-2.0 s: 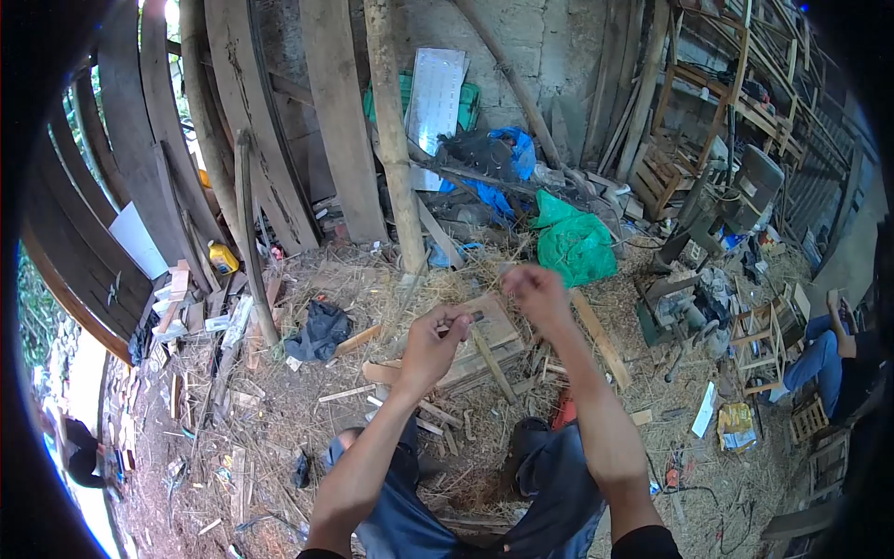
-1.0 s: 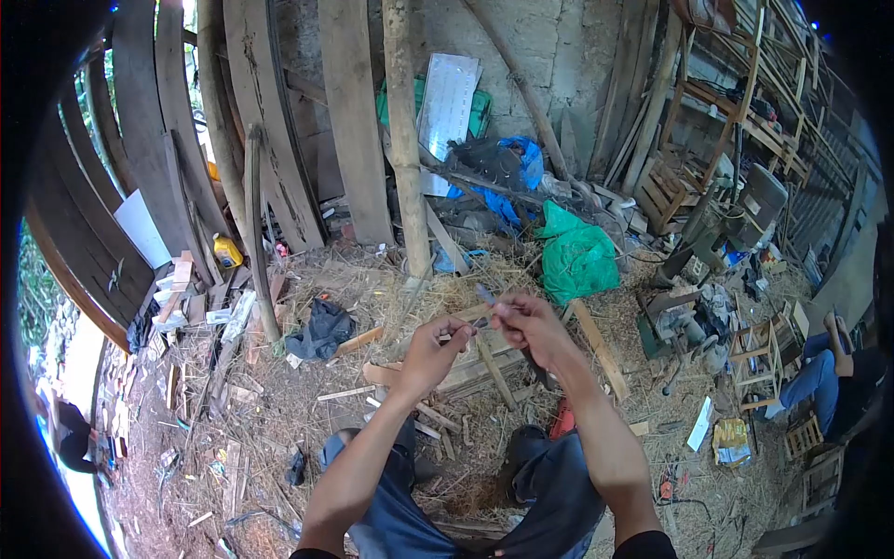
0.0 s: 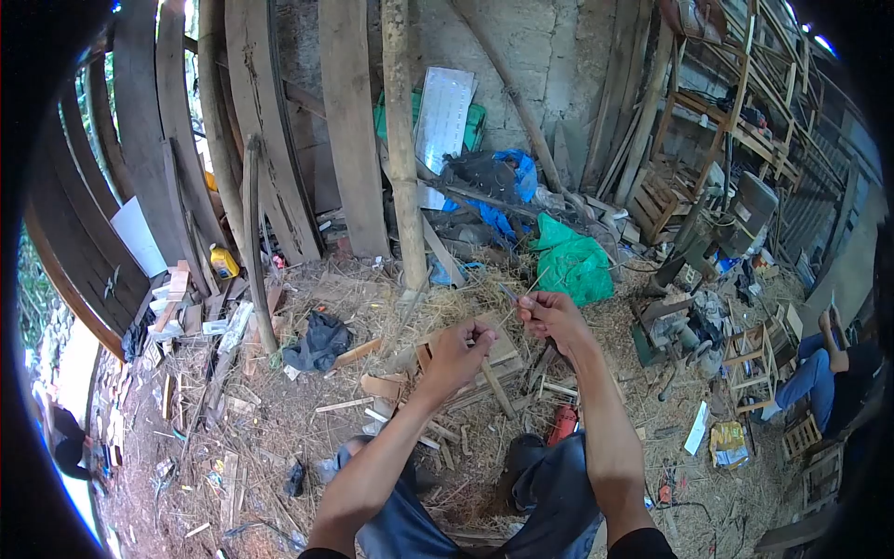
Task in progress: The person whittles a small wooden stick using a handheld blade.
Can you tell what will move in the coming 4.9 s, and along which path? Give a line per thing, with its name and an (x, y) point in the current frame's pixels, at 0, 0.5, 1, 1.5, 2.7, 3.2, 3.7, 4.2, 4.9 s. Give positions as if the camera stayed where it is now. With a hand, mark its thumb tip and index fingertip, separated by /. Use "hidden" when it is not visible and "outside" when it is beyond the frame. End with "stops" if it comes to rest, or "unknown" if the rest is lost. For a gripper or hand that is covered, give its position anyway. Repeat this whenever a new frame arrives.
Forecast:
knife with dark handle: (542, 324) (512, 338) (546, 315) (584, 319) (548, 323) (520, 337) (550, 327) (526, 334) (542, 322)
thin wooden stick: (522, 298) (505, 302) (513, 306) (506, 316) (521, 306) (513, 303) (505, 303) (520, 303) (498, 300)
left hand: (491, 336)/(491, 337) (477, 340)/(477, 342) (474, 343)/(476, 343) (469, 351)/(471, 354) (488, 345)/(491, 347) (481, 344)/(485, 345) (468, 337)/(468, 339) (484, 343)/(485, 344) (468, 332)/(472, 324)
right hand: (523, 300)/(521, 310) (496, 319)/(491, 328) (535, 290)/(530, 298) (578, 278)/(570, 279) (528, 296)/(523, 304) (509, 308)/(508, 318) (537, 293)/(529, 298) (513, 304)/(507, 310) (534, 306)/(532, 298)

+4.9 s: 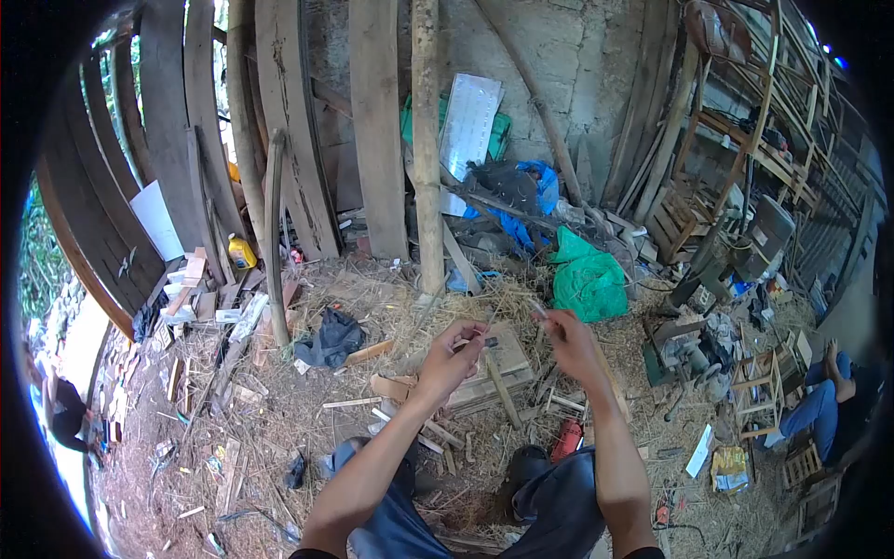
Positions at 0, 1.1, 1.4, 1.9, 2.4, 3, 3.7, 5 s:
knife with dark handle: (556, 335) (539, 346) (557, 342) (528, 354) (576, 344) (588, 328) (551, 343) (538, 352)
thin wooden stick: (514, 310) (532, 314) (528, 322) (529, 311) (513, 323) (522, 338) (529, 326) (525, 323)
left hand: (482, 340)/(488, 333) (501, 343)/(507, 338) (497, 355)/(502, 349) (495, 349)/(501, 346) (479, 352)/(487, 350) (488, 361)/(495, 363) (495, 350)/(505, 352) (492, 350)/(491, 348)
right hand: (550, 319)/(547, 310) (524, 320)/(519, 321) (542, 312)/(535, 315) (517, 331)/(507, 330) (567, 311)/(558, 311) (584, 294)/(576, 291) (534, 312)/(525, 319) (528, 318)/(518, 320)

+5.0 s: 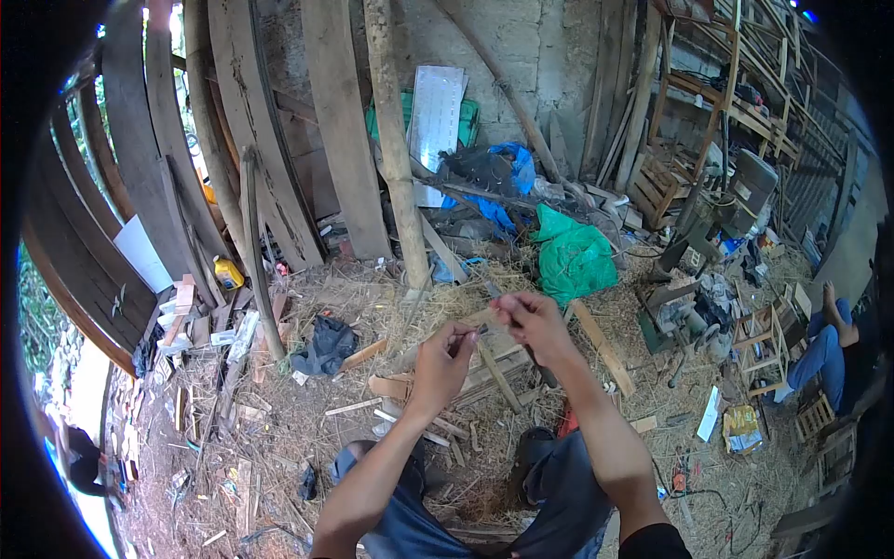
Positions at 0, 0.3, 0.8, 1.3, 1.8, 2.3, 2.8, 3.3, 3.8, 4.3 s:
knife with dark handle: (521, 333) (547, 324) (567, 314) (541, 326) (584, 317) (547, 320) (586, 313) (540, 323) (519, 329) (527, 322)
thin wooden stick: (503, 305) (490, 301) (495, 306) (510, 306) (482, 308) (509, 310) (490, 309) (515, 297) (510, 302) (508, 295)
left hand: (473, 336)/(472, 335) (458, 336)/(457, 332) (463, 343)/(462, 338) (477, 343)/(476, 340) (449, 341)/(454, 343) (474, 347)/(474, 349) (454, 346)/(460, 348) (473, 341)/(478, 346) stops
right hand: (506, 299)/(497, 303) (539, 283)/(529, 284) (561, 273)/(552, 274) (527, 287)/(516, 297) (586, 267)/(575, 269) (532, 284)/(522, 290) (585, 272)/(577, 272) (523, 286)/(516, 297) (504, 300)/(502, 314) (506, 296)/(498, 306)

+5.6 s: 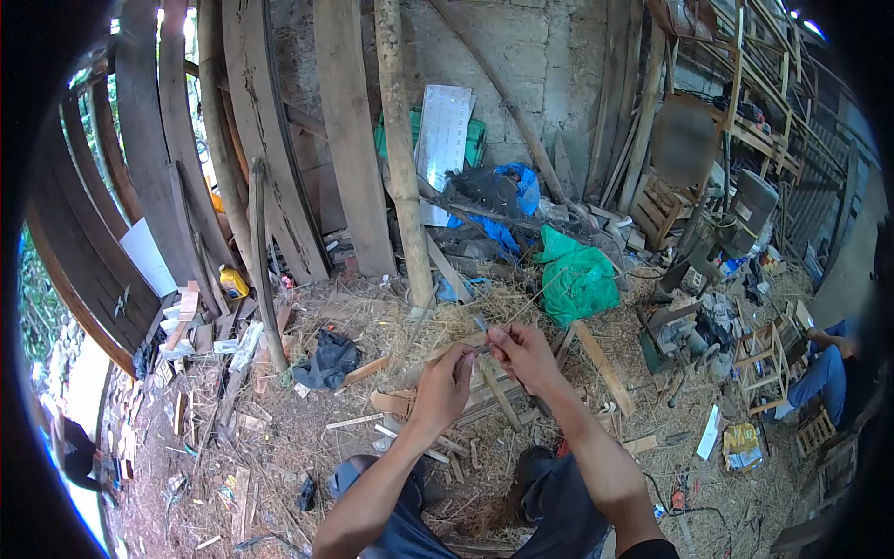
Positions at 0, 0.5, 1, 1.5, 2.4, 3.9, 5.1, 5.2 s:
knife with dark handle: (511, 363) (530, 351) (584, 323) (567, 317) (520, 355) (582, 314) (571, 322) (555, 337)
thin wooden stick: (514, 319) (524, 312) (478, 316) (513, 330) (505, 322) stops
left hand: (471, 356)/(471, 352) (478, 361)/(478, 357) (443, 348)/(442, 352) (476, 365)/(476, 367) (473, 354)/(476, 357) (480, 365)/(478, 368) (473, 362)/(468, 358) (473, 359)/(468, 355)
right hand: (492, 330)/(490, 343) (514, 318)/(510, 330) (573, 300)/(569, 302) (557, 294)/(552, 292) (509, 320)/(498, 319) (577, 284)/(567, 287) (566, 294)/(555, 298) (553, 301)/(541, 306)

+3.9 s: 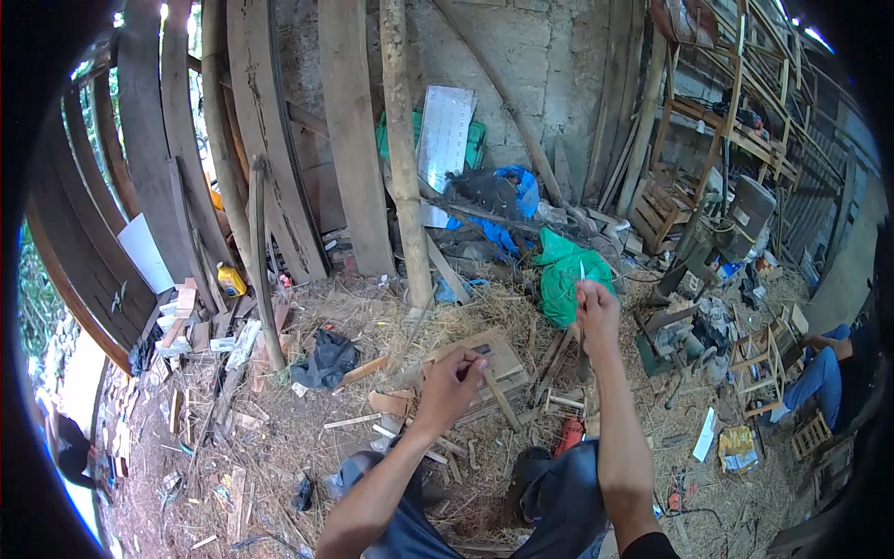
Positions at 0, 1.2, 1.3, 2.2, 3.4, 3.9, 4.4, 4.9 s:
knife with dark handle: (584, 314) (573, 322) (558, 337) (509, 367) (511, 366) (569, 329) (532, 351) (511, 360)
thin wooden stick: (517, 328) (514, 326) (512, 324) (519, 319) (522, 327) (519, 338) (541, 320) (527, 316)
right hand: (580, 285)/(570, 287) (569, 295)/(558, 299) (556, 302)/(544, 306) (498, 335)/(493, 347) (501, 336)/(500, 352) (558, 303)/(549, 312) (521, 326)/(521, 342) (504, 334)/(506, 349)

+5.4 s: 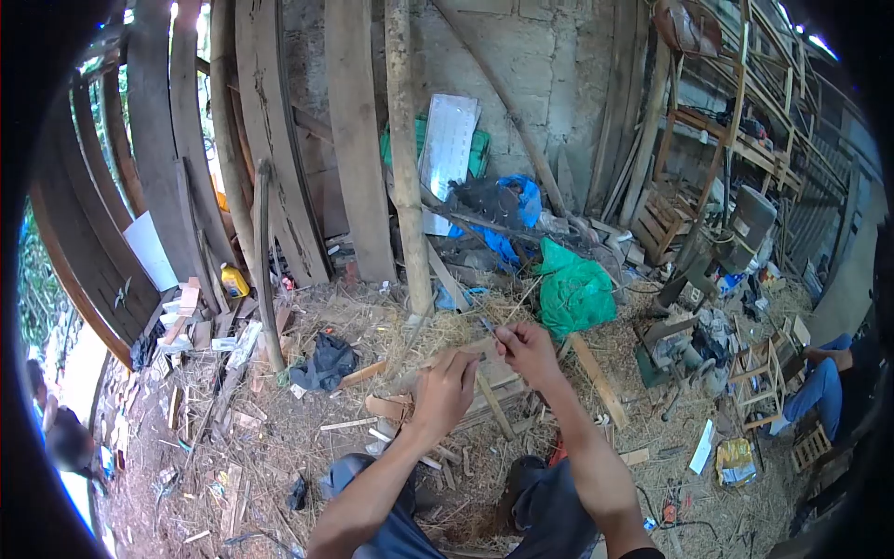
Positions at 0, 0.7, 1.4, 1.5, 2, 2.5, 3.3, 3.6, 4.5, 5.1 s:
knife with dark handle: (511, 358) (523, 352) (516, 332) (510, 336) (516, 338) (494, 349) (506, 358) (497, 363) (513, 356) (563, 347)
thin wooden stick: (511, 312) (500, 316) (494, 297) (500, 300) (499, 315) (488, 309) (458, 286) (472, 296) (506, 323) (471, 318)
left hand: (473, 363)/(471, 357) (469, 362)/(463, 358) (463, 356)/(462, 354) (466, 357)/(466, 355) (466, 362)/(464, 358) (464, 354)/(463, 349) (443, 340)/(453, 348) (450, 346)/(457, 348) (478, 363)/(477, 362) (443, 355)/(446, 355)
right hand: (501, 330)/(497, 343) (512, 328)/(503, 331) (496, 330)/(500, 324) (489, 334)/(493, 329) (499, 335)/(502, 335) (481, 351)/(486, 348) (501, 331)/(495, 330) (488, 341)/(482, 333) (501, 339)/(499, 348) (555, 311)/(549, 314)

